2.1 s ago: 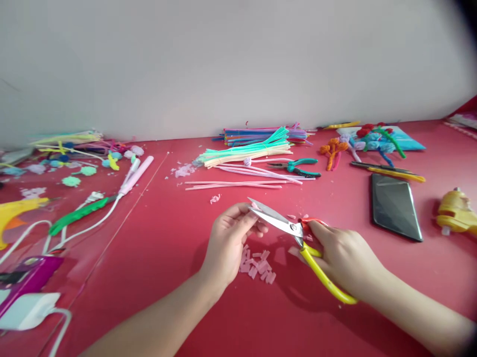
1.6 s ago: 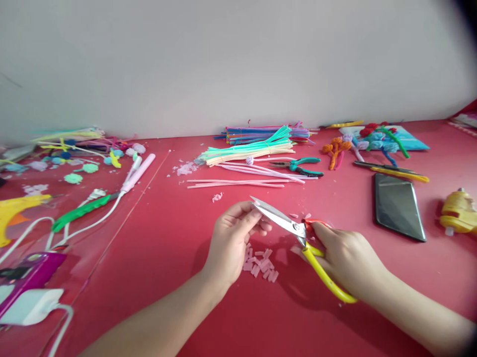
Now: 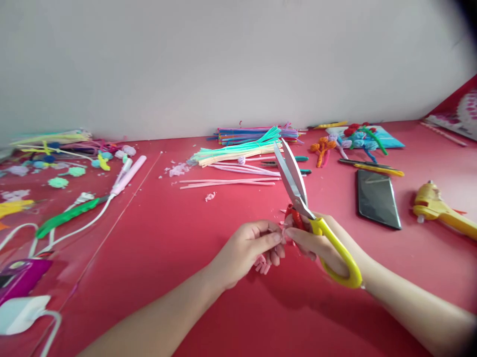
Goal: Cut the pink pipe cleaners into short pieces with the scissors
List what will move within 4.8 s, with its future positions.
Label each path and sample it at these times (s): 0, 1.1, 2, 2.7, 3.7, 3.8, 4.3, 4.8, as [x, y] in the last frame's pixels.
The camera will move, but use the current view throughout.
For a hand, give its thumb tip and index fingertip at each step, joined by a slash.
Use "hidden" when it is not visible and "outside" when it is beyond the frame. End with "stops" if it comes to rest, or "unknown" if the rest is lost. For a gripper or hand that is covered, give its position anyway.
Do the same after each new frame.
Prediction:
yellow and red handled scissors: [306, 212] [289, 228] [290, 227] [301, 216] [299, 216] [302, 214] [302, 219] [294, 225]
short pink pipe cleaner piece: [284, 234] [248, 202] [246, 200] [288, 242] [287, 236] [283, 228] [284, 233] [271, 221]
left hand: [281, 233]/[284, 246] [250, 209]/[252, 207] [249, 209]/[252, 205] [292, 249]/[292, 257] [285, 238]/[284, 246] [278, 229]/[278, 232] [283, 235]/[281, 242] [271, 223]/[271, 226]
right hand: [291, 231]/[292, 239] [290, 242]/[303, 239] [291, 243]/[308, 242] [292, 240]/[301, 253] [293, 235]/[300, 242] [294, 233]/[301, 240] [292, 235]/[291, 237] [292, 241]/[303, 238]

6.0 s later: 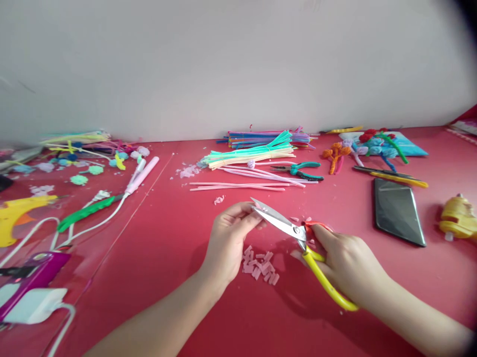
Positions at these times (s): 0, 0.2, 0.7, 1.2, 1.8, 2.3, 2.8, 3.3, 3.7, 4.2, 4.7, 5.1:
yellow and red handled scissors: [301, 235] [301, 235] [301, 235] [300, 231] [325, 225] [310, 235] [298, 235] [299, 236] [299, 236] [311, 228] [319, 218] [311, 215]
short pink pipe cleaner piece: [258, 206] [257, 206] [258, 207] [262, 209] [302, 249] [279, 223] [258, 208] [258, 209] [258, 210] [290, 237] hidden hidden
left hand: [261, 216]/[261, 211] [261, 216]/[261, 212] [259, 214]/[261, 211] [261, 217]/[265, 214] [300, 250]/[305, 258] [281, 230]/[281, 231] [261, 217]/[264, 215] [261, 216]/[264, 215] [261, 217]/[264, 213] [287, 239]/[287, 244] [271, 223]/[271, 231] [258, 235]/[262, 238]
right hand: [303, 252]/[316, 247] [303, 252]/[315, 246] [302, 250]/[318, 249] [301, 249]/[318, 247] [308, 245]/[308, 252] [306, 252]/[322, 249] [300, 251]/[314, 249] [302, 253]/[317, 251] [302, 253]/[318, 253] [302, 248]/[307, 248] [316, 231]/[327, 238] [319, 231]/[326, 233]

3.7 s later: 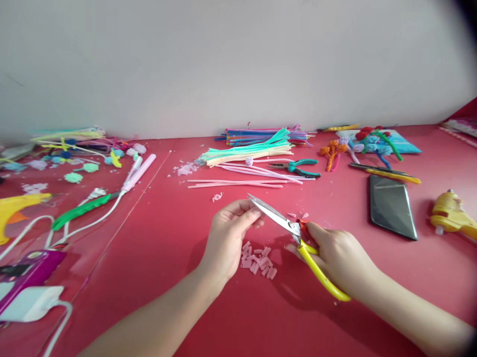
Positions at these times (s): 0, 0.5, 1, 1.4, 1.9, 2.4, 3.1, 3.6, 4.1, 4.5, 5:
yellow and red handled scissors: [296, 231] [308, 223] [315, 213] [308, 211] [300, 220] [302, 233] [310, 226] [306, 240] [305, 240] [306, 235] [316, 228]
short pink pipe cleaner piece: [256, 205] [287, 232] hidden hidden hidden hidden hidden hidden hidden hidden hidden
short pink pipe cleaner piece: hidden hidden hidden hidden hidden [293, 241] [272, 214] [262, 208] [261, 209] [260, 208] [296, 242]
left hand: [258, 212]/[261, 208] [284, 233]/[284, 239] [268, 219]/[269, 227] [256, 231]/[260, 234] [250, 236]/[251, 240] [291, 240]/[295, 252] [272, 221]/[272, 224] [258, 213]/[261, 220] [258, 213]/[260, 219] [257, 212]/[259, 217] [294, 243]/[293, 253]
right hand: [299, 248]/[314, 247] [299, 242]/[303, 243] [312, 226]/[324, 233] [316, 226]/[322, 228] [309, 237]/[316, 236] [297, 256]/[302, 255] [301, 250]/[311, 252] [306, 269]/[316, 269] [302, 261]/[322, 266] [298, 251]/[317, 259] [300, 246]/[303, 246]

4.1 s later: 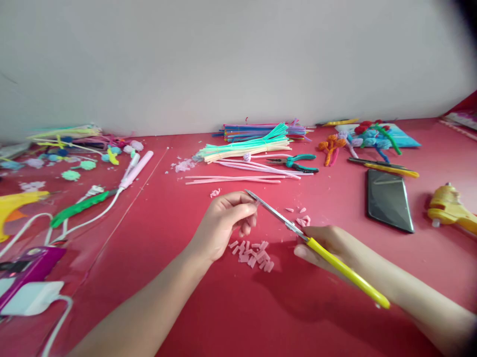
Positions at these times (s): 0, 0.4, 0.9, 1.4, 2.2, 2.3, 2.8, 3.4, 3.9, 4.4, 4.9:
yellow and red handled scissors: [301, 234] [302, 229] [312, 222] [312, 221] [310, 219] [301, 228] [294, 226] [294, 226] [294, 226] [293, 224] [318, 209]
short pink pipe cleaner piece: [257, 203] [256, 203] [293, 235] [277, 220] [271, 212] [263, 204] [253, 199] [252, 199] [252, 199] [254, 199] [292, 233]
left hand: [254, 207]/[256, 213] [253, 206]/[255, 211] [290, 237]/[289, 246] [277, 227]/[277, 228] [273, 218]/[272, 220] [264, 212]/[265, 213] [255, 207]/[254, 205] [254, 208]/[254, 205] [253, 207]/[253, 205] [253, 206]/[256, 205] [291, 233]/[293, 246]
right hand: [298, 254]/[318, 259] [295, 244]/[313, 252] [296, 239]/[299, 240] [301, 237]/[299, 238] [299, 236]/[306, 240] [297, 243]/[310, 239] [296, 242]/[307, 237] [295, 242]/[308, 239] [295, 242]/[309, 241] [294, 240]/[311, 241] [298, 229]/[301, 239]

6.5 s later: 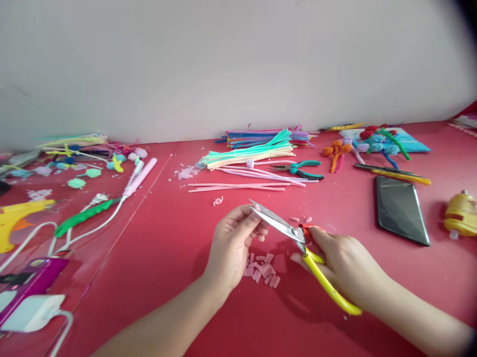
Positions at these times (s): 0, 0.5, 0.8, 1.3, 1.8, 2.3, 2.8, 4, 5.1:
yellow and red handled scissors: [300, 237] [299, 239] [299, 239] [319, 225] [319, 230] [320, 227] [311, 236] [297, 237] [303, 230]
short pink pipe cleaner piece: [256, 208] [257, 208] [256, 209] [295, 244] [299, 253] [299, 249] [286, 234] [253, 211] [263, 214]
left hand: [258, 217]/[261, 218] [258, 217]/[261, 218] [259, 217]/[261, 217] [294, 246]/[297, 256] [296, 251]/[294, 257] [298, 251]/[294, 259] [287, 240]/[285, 246] [256, 218]/[257, 217] [264, 221]/[262, 223]
right hand: [302, 255]/[317, 252] [300, 257]/[316, 255] [300, 256]/[315, 256] [303, 244]/[301, 246] [308, 253]/[316, 259] [306, 248]/[306, 252] [306, 256]/[318, 255] [301, 254]/[312, 249] [303, 248]/[316, 248]

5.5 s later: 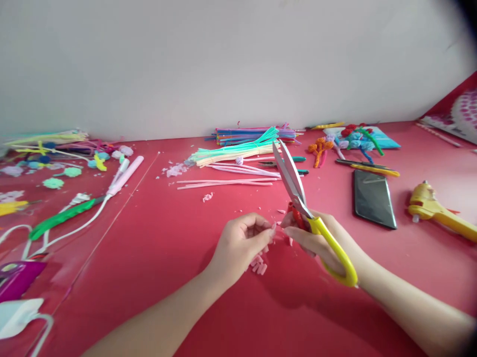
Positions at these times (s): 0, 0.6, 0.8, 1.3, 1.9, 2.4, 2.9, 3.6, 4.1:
yellow and red handled scissors: [306, 213] [296, 222] [285, 227] [282, 228] [283, 228] [284, 228] [297, 217] [296, 219] [312, 201]
short pink pipe cleaner piece: [274, 227] [261, 212] [246, 205] [238, 203] [239, 202] [240, 203] [273, 225] [283, 238] hidden
left hand: [272, 230]/[270, 237] [261, 220]/[258, 222] [245, 212]/[244, 212] [241, 212]/[240, 212] [241, 211]/[241, 212] [241, 209]/[240, 211] [272, 229]/[271, 233] [282, 242]/[280, 250] [242, 207]/[239, 219]
right hand: [288, 230]/[288, 232] [291, 240]/[307, 237] [288, 242]/[301, 240] [286, 244]/[298, 242] [285, 244]/[298, 242] [286, 242]/[302, 243] [285, 237]/[287, 238] [288, 237]/[293, 242] [304, 218]/[310, 223]

